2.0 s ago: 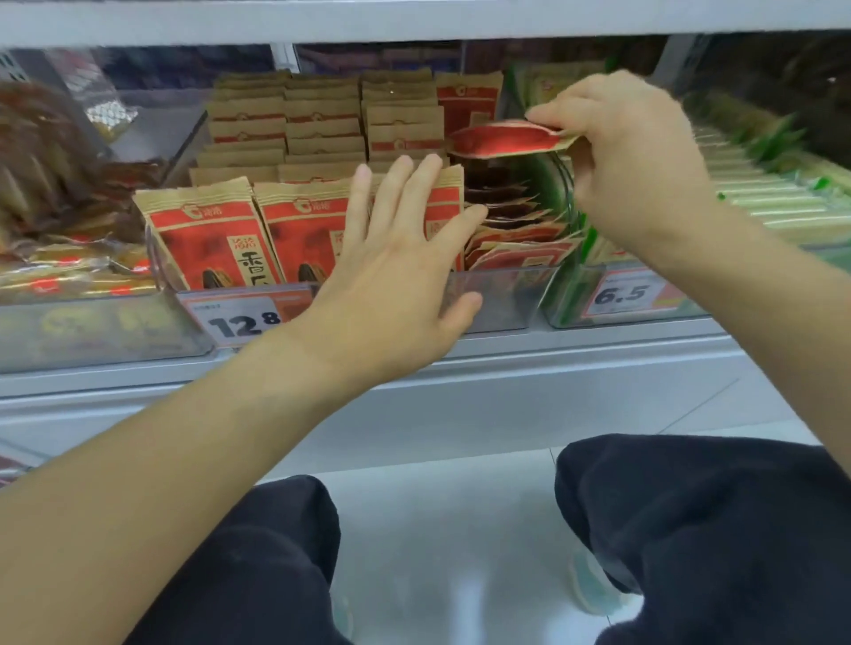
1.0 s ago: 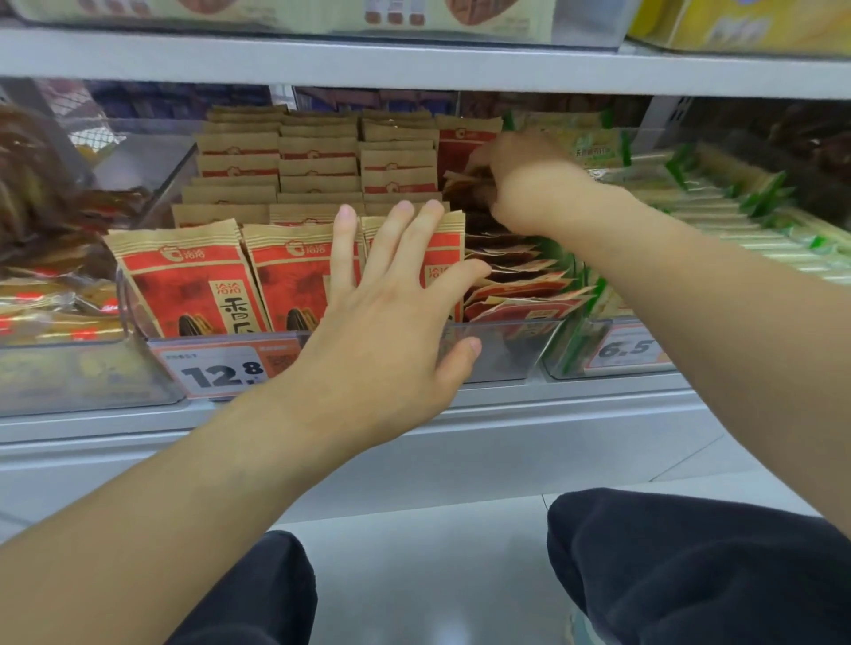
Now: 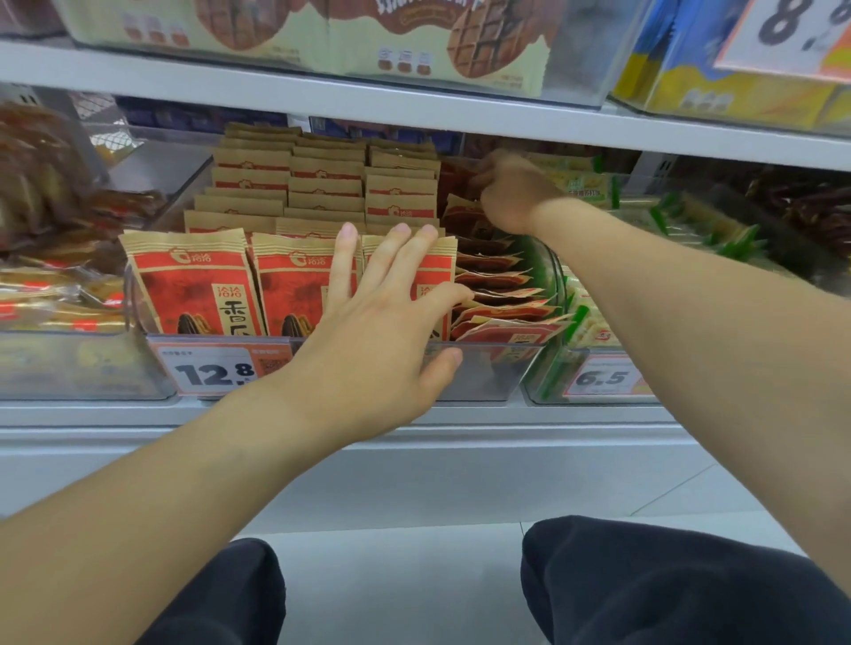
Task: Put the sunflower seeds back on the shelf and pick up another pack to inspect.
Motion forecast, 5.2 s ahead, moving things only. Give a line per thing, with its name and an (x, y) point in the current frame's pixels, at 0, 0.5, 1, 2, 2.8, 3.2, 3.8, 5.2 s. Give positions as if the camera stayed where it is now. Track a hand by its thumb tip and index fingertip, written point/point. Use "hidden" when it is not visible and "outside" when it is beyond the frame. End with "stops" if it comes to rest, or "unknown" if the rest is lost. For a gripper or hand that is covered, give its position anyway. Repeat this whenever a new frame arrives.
red sunflower seed pack: (460, 178) (504, 213) (637, 226) (465, 259) (559, 322) (528, 315) (597, 267) (461, 285)
left hand: (467, 340)/(478, 283) (461, 291)/(457, 237) (549, 215)/(537, 261) (373, 205)/(458, 226) (513, 264)/(514, 293) (497, 252)/(493, 275) (549, 392)/(570, 229) (438, 200)/(477, 256)
right hand: (489, 198)/(475, 169) (552, 220)/(551, 218) (680, 122)/(730, 112) (519, 398)/(478, 260) (519, 252)/(477, 243) (505, 392)/(507, 202) (557, 388)/(541, 185) (472, 429)/(454, 246)

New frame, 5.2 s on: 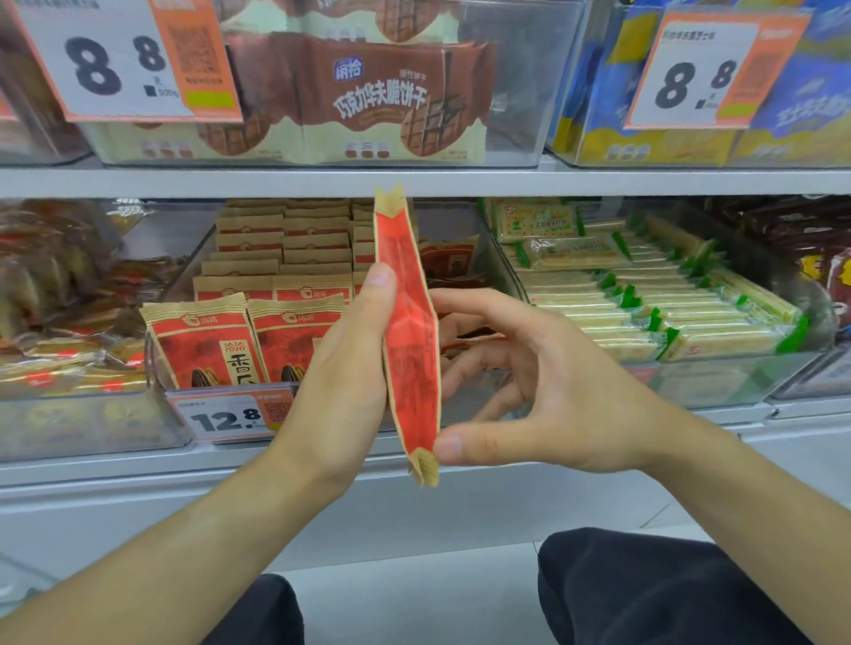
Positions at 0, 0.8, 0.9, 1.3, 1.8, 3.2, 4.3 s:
red sunflower seed pack: (410, 339) (433, 349) (439, 364) (440, 390) (449, 395) (476, 315) (479, 233)
left hand: (395, 266)/(442, 300) (397, 285)/(435, 282) (402, 299)/(434, 289) (457, 304)/(399, 234) (429, 299)/(389, 238) (432, 402)/(491, 293) (456, 354)/(451, 355)
right hand: (440, 451)/(416, 298) (488, 309)/(479, 268) (491, 311)/(471, 310) (460, 349)/(462, 345) (470, 338)/(463, 338) (518, 295)/(555, 202) (505, 244)/(493, 216)

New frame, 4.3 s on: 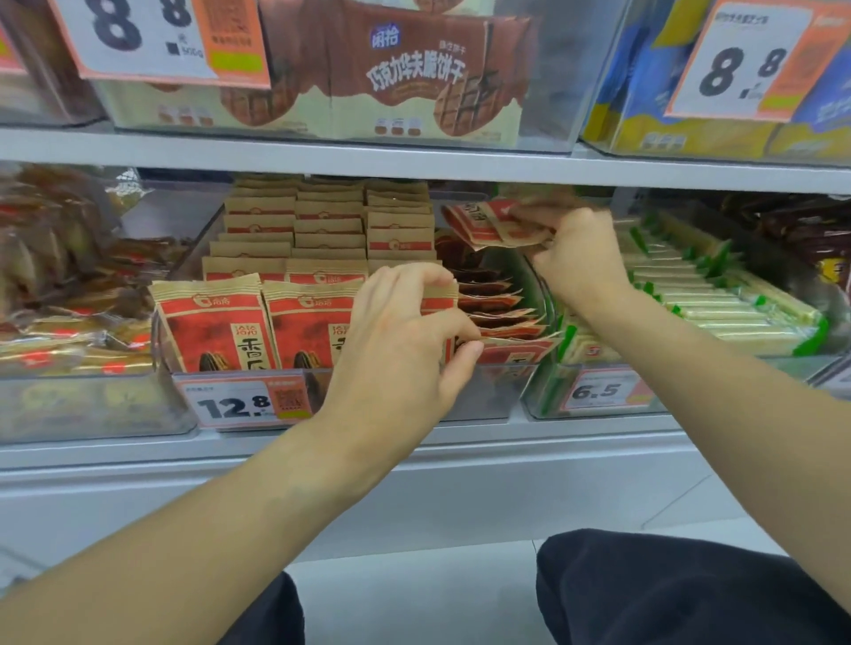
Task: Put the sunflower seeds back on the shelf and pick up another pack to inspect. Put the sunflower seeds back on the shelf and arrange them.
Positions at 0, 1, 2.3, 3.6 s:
red sunflower seed pack: (499, 223) (458, 217) hidden hidden
row of red sunflower seed packs: (495, 317) (495, 317) (476, 299) (482, 237)
left hand: (479, 345)/(474, 346) (475, 314)/(469, 319) (411, 280)/(407, 245) (361, 246)/(347, 260)
right hand: (524, 236)/(513, 207) (462, 217)/(465, 199) (425, 204)/(432, 183) (381, 261)/(399, 247)

